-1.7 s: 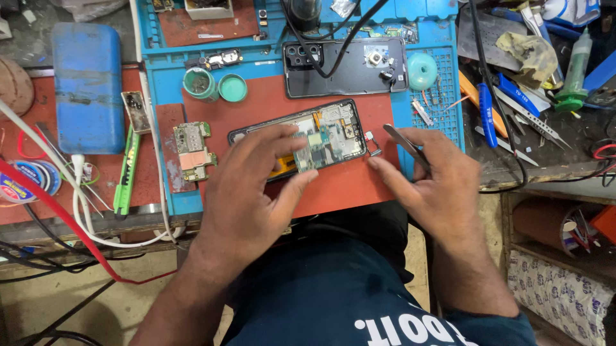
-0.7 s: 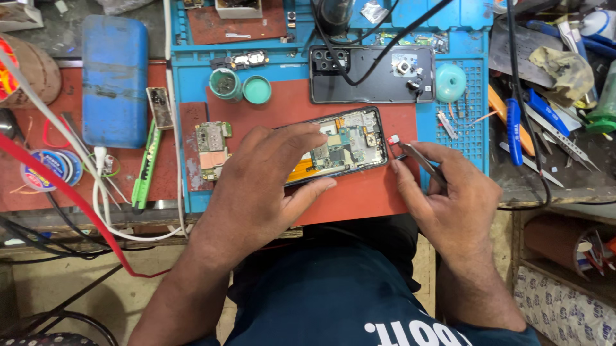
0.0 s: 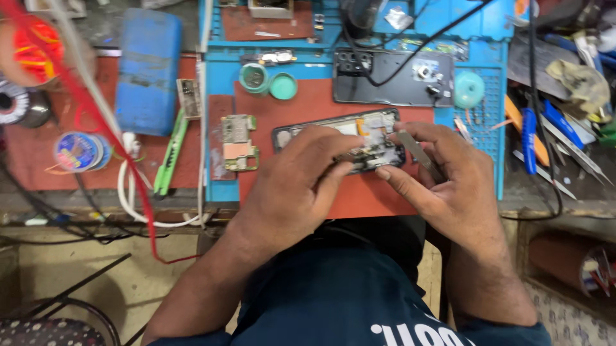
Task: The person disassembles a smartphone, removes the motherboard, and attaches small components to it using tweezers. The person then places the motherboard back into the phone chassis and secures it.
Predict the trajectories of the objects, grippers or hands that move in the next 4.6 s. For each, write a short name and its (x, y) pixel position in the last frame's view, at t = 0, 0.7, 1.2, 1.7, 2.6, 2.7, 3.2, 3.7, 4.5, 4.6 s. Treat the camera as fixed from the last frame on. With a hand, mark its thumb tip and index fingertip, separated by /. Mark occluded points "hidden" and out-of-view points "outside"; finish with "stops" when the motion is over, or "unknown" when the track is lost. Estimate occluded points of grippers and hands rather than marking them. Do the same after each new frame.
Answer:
long curved metal tweezers: (420, 155) (376, 113) (400, 123) stops
small green jar: (254, 78) (249, 79) (255, 140) (307, 173) (384, 196) (379, 195) (358, 201) (362, 204) (251, 291) (149, 275)
green jar lid: (282, 86) (282, 86) (282, 86) (361, 141) (420, 180) (419, 172) (378, 199) (383, 199) (264, 277) (164, 261)
left hand: (348, 169)/(356, 140) (263, 96)/(230, 36) (267, 153)/(232, 115) (306, 191)/(312, 152) (384, 207)/(387, 181) (387, 213)/(388, 185) (361, 195)/(374, 185) (365, 220)/(367, 194) (260, 298)/(231, 264) (183, 272)/(126, 249)
right hand: (385, 173)/(404, 132) (398, 141)/(391, 106) (305, 115)/(292, 75) (357, 164)/(361, 126) (409, 199)/(410, 161) (408, 197)/(411, 163) (385, 217)/(389, 189) (381, 227)/(394, 178) (481, 88)/(504, 64) (474, 79)/(499, 48)

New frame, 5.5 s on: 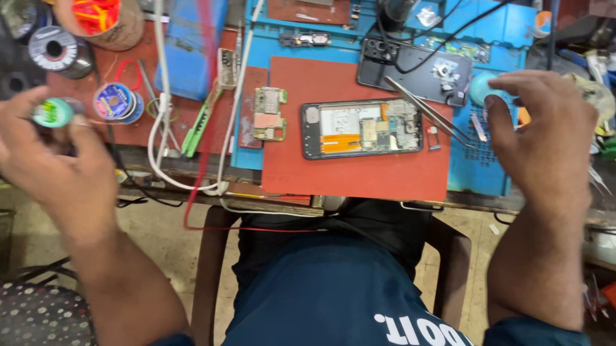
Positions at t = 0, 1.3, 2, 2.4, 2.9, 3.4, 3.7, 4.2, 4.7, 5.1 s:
open phone chassis with orange ribbon cable: (362, 129) (362, 129) (349, 136) (354, 132) (289, 109) (299, 110) (306, 105) stops
green motherboard: (382, 133) (382, 133) (409, 177) (412, 172) (381, 141) (384, 142) (384, 142) (384, 142) (399, 147) (398, 152)
long curved metal tweezers: (428, 111) (518, 99) (507, 130) stops
small green jar: (56, 113) hidden (85, 103) stops
green jar lid: (51, 112) hidden (76, 98) stops
left hand: (77, 134)/(52, 103) (375, 165)/(384, 106) (357, 174)/(353, 83) (351, 158)/(356, 101) (279, 113)/(262, 61) (299, 129)/(274, 80) (302, 128)/(289, 102) (374, 159)/(391, 107) (385, 154)/(399, 129) (394, 156)/(404, 134)
right hand: (486, 100)/(495, 86) (510, 125)/(521, 116) (405, 197)/(430, 162) (407, 192)/(434, 158) (382, 167)/(395, 122) (410, 184)/(427, 160) (409, 175)/(419, 159) (402, 168)/(420, 131) (414, 173)/(450, 126) (403, 182)/(435, 152)

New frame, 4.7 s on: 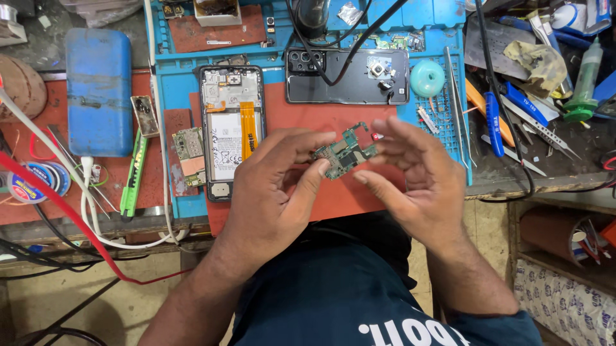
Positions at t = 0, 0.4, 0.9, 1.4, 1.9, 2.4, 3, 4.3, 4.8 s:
green motherboard: (345, 151) (346, 155) (353, 146) (338, 149) (327, 143) (327, 143) (327, 143) (323, 145) (318, 149)
thin metal scalpel: (513, 155) (513, 155) (513, 155) (513, 155) (513, 155) (529, 161) hidden (353, 186) (514, 219)
left hand: (324, 166)/(332, 138) (332, 168)/(338, 142) (326, 149)/(336, 118) (319, 182)/(327, 133) (324, 176)/(320, 108) (325, 169)/(315, 99) (312, 170)/(301, 111) (313, 171)/(307, 121) (312, 177)/(308, 125)
right hand: (365, 176)/(391, 120) (355, 187)/(378, 153) (378, 156)/(375, 131) (341, 187)/(341, 173) (526, 156)/(532, 150) (528, 173)/(541, 162) (564, 182)/(562, 188) (347, 175)/(354, 173) (524, 242)/(540, 236)

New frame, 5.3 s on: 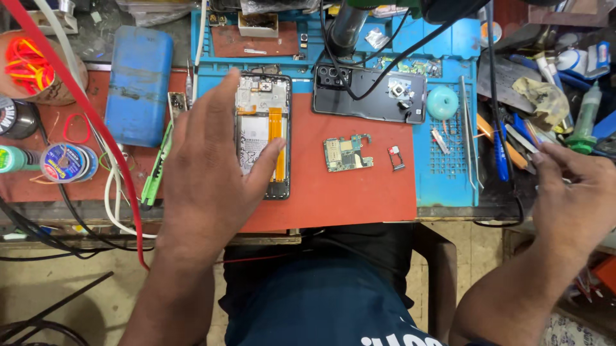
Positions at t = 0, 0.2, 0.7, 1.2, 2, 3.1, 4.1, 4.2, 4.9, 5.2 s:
open phone chassis with orange ribbon cable: (262, 135) (262, 135) (262, 135) (262, 132) (324, 206) (338, 224) (338, 221) (335, 219) (319, 208) (303, 194)
green motherboard: (347, 153) (347, 153) (331, 160) (356, 164) (361, 214) (351, 183) (342, 183) (339, 181) (346, 175) (344, 160)
left hand: (282, 149)/(234, 73) (284, 170)/(223, 79) (286, 171)/(220, 62) (256, 148)/(194, 77) (333, 221)/(323, 192) (342, 240)/(333, 196) (337, 234)/(333, 196) (336, 233)/(331, 192) (327, 221)/(332, 163) (312, 204)/(320, 149)
right hand: (541, 163)/(552, 147) (463, 152)/(469, 140) (326, 181)/(318, 132) (366, 172)/(368, 145) (377, 225)/(384, 192) (384, 184)/(381, 168) (373, 189)/(375, 151) (368, 196)/(373, 157) (348, 191)/(358, 155) (349, 172)/(362, 165)

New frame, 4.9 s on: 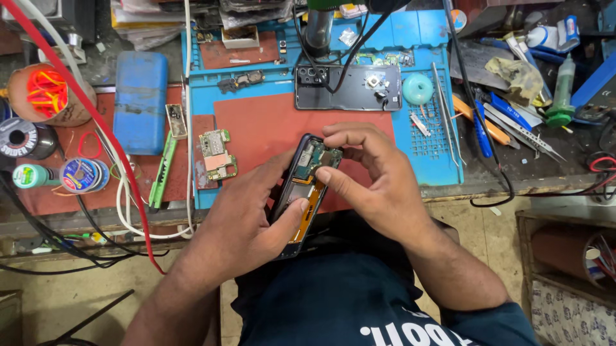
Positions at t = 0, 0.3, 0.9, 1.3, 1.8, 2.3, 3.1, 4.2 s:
open phone chassis with orange ribbon cable: (300, 195) (287, 185) (270, 161) (260, 158) stops
green motherboard: (318, 160) (317, 148) (341, 171) (332, 180) (333, 165) (331, 170) (322, 176) (344, 171)
small square camera module: (373, 81) (373, 81) (373, 81) (373, 81) (371, 87) (381, 127) (367, 180) (361, 184)
left hand: (304, 203)/(302, 149) (290, 190)/(293, 140) (265, 160)/(251, 127) (333, 198)/(324, 151) (332, 192)/(321, 140) (328, 186)/(322, 142) (328, 186)/(327, 160) (332, 190)/(325, 150)
right hand: (321, 174)/(327, 141) (323, 159)/(333, 150) (350, 173)/(355, 149) (359, 165)/(356, 147) (362, 87)/(366, 63) (376, 128)/(389, 115) (370, 184)/(383, 165) (363, 190)/(376, 180)

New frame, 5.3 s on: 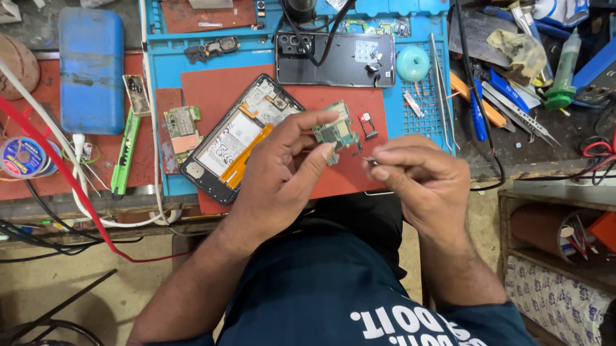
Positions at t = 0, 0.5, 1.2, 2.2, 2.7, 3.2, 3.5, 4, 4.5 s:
green motherboard: (337, 128) (327, 129) (331, 131) (336, 136) (340, 136) (342, 139) (341, 138) (340, 141) (341, 144)
small square camera module: (372, 163) (333, 155) (332, 158) (334, 163) (335, 163) (337, 162) (336, 161) stops
left hand: (329, 153)/(333, 120) (317, 160)/(327, 123) (319, 162)/(332, 125) (323, 168)/(334, 131) (322, 170)/(339, 130) (324, 170)/(341, 130) (326, 164)/(340, 133) (324, 165)/(340, 137) (325, 165)/(340, 142)
right hand: (378, 171)/(381, 159) (342, 163)/(342, 155) (345, 167)/(341, 160) (341, 167)/(358, 143) (340, 167)/(364, 141) (342, 165)/(365, 141) (342, 166)/(363, 143) (337, 170)/(358, 153) (337, 167)/(351, 158)

